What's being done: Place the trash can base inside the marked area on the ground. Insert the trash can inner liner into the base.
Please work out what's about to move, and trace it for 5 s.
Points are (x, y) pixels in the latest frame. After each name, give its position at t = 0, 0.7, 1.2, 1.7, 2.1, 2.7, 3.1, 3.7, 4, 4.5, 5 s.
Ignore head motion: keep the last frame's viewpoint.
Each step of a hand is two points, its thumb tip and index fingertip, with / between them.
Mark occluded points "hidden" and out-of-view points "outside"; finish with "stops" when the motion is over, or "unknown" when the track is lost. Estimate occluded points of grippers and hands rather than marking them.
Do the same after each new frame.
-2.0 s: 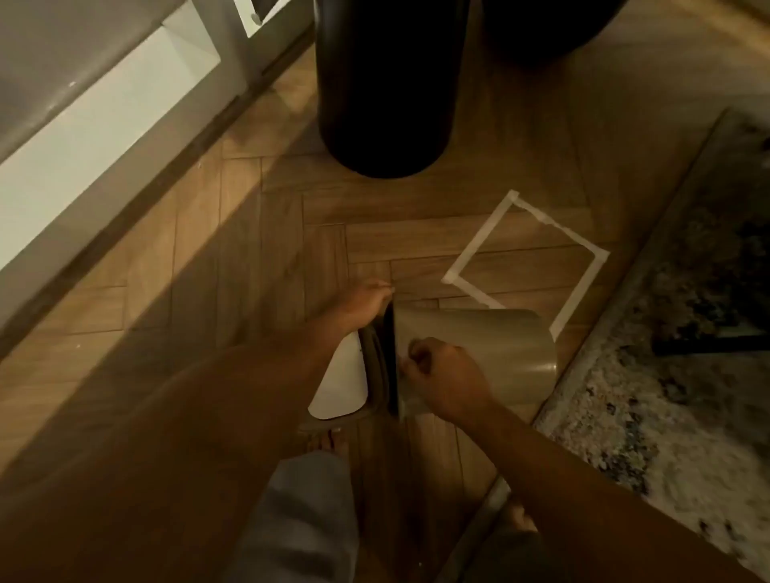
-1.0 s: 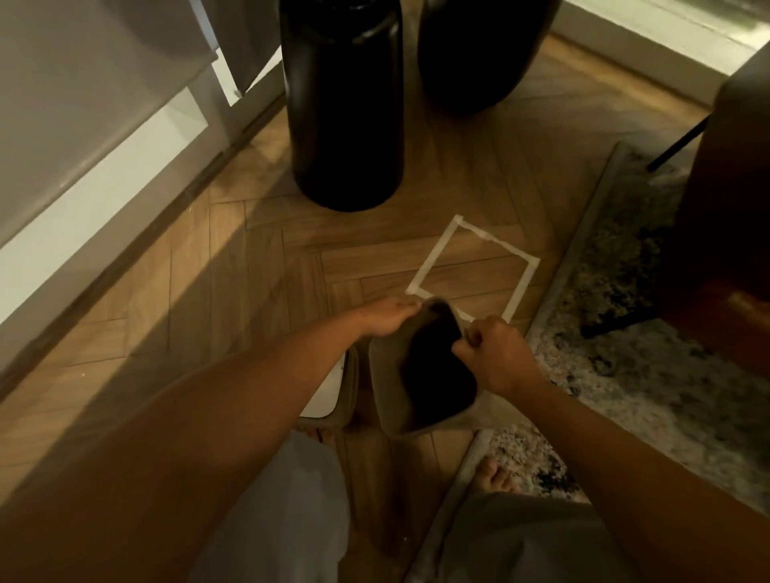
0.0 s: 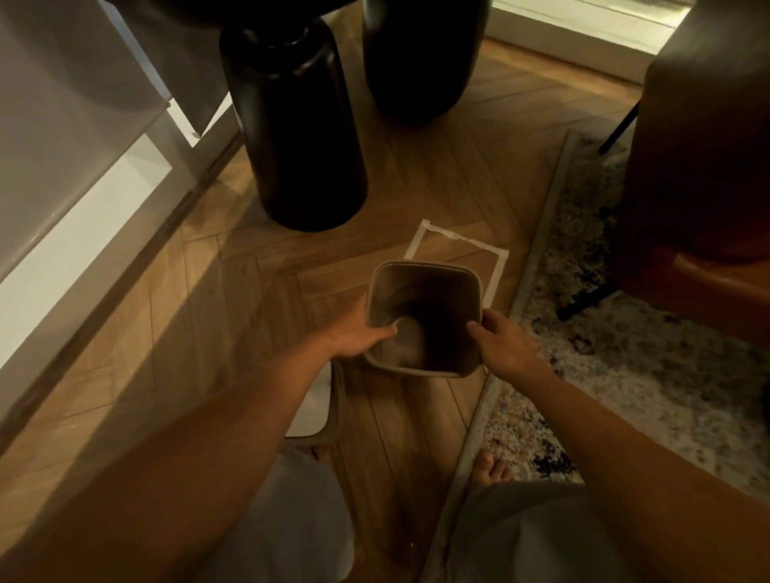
beige trash can base: (425, 320) (433, 332) (432, 349) (429, 356) (431, 393) stops
beige trash can lid with white swing flap: (315, 403) (315, 403) (315, 403) (315, 403) (315, 403) (315, 403) (305, 399) (277, 377) (274, 341) (357, 322) (448, 303)
left hand: (398, 328)/(387, 292) (403, 371)/(387, 298) (386, 382)/(387, 309) (383, 347)/(356, 297) (308, 319)/(288, 310) (244, 365)/(240, 371) (252, 370)/(251, 368) (219, 347)/(219, 355) (195, 313)/(201, 315) (275, 280)/(284, 282) (389, 274)/(389, 277)
right hand: (473, 318)/(467, 310) (454, 390)/(475, 326) (456, 407)/(474, 351) (455, 386)/(471, 356) (368, 335)/(384, 297) (296, 343)/(314, 343) (316, 360)/(345, 357) (290, 359)/(303, 355) (297, 322)/(305, 317) (394, 306)/(407, 284) (397, 332)/(416, 296)

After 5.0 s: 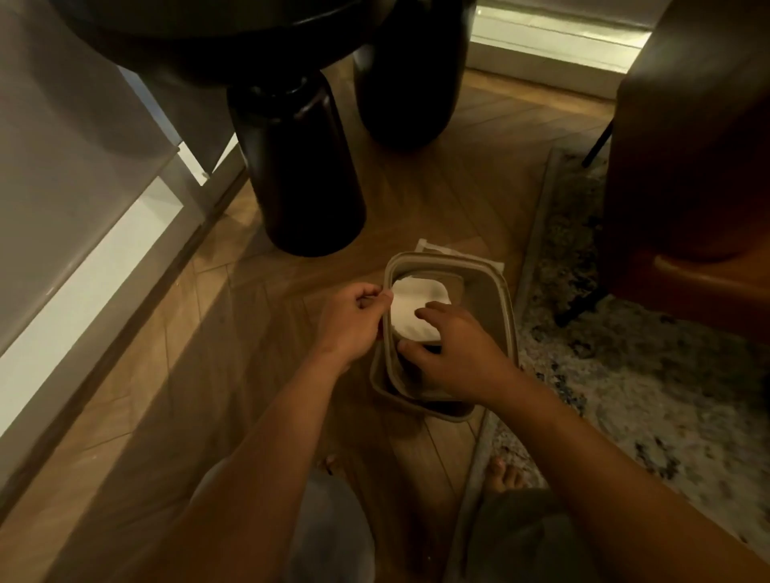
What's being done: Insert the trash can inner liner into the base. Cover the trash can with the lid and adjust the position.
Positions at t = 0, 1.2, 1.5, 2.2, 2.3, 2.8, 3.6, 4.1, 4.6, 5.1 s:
beige trash can base: (421, 403) (421, 403) (421, 403) (421, 403) (421, 403) (421, 403) (421, 403) (421, 403) (435, 409) hidden
beige trash can lid with white swing flap: (448, 315) (447, 277) (441, 289) (429, 329) (428, 334) (427, 344) (430, 346) (429, 348) (429, 352) (439, 333)
left hand: (390, 290)/(391, 293) (406, 273)/(404, 278) (394, 272)/(394, 288) (398, 311)/(390, 299) (398, 314)/(391, 301) (398, 323)/(395, 306) (400, 333)/(389, 315) (401, 334)/(390, 314) (402, 379)/(386, 331) (409, 363)/(391, 316)
right hand: (400, 341)/(416, 309) (505, 254)/(513, 228) (507, 268)/(509, 249) (475, 313)/(474, 347) (475, 315)/(476, 352) (469, 336)/(474, 376) (469, 347)/(472, 378) (467, 352)/(478, 381) (453, 410)/(479, 348) (463, 387)/(489, 323)

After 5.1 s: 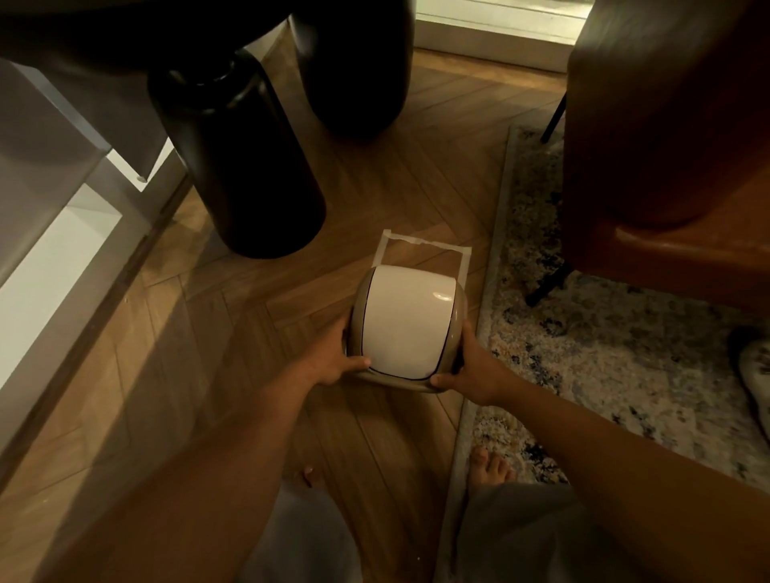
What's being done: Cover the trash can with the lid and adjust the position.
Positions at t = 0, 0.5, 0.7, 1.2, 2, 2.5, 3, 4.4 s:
beige trash can lid with white swing flap: (408, 326) (418, 309) (423, 293) (424, 271) (433, 206) (434, 198) stops
left hand: (373, 363)/(352, 314) (383, 355)/(369, 304) (388, 339)/(372, 290) (390, 309)/(370, 274) (400, 241)/(388, 217) (401, 231)/(389, 209) (402, 231)/(392, 207) (401, 235)/(384, 209)
right hand: (431, 383)/(453, 313) (433, 368)/(461, 301) (435, 350)/(467, 286) (442, 321)/(468, 275) (447, 251)/(467, 218) (452, 241)/(473, 205) (451, 241)/(476, 204) (460, 244)/(474, 220)

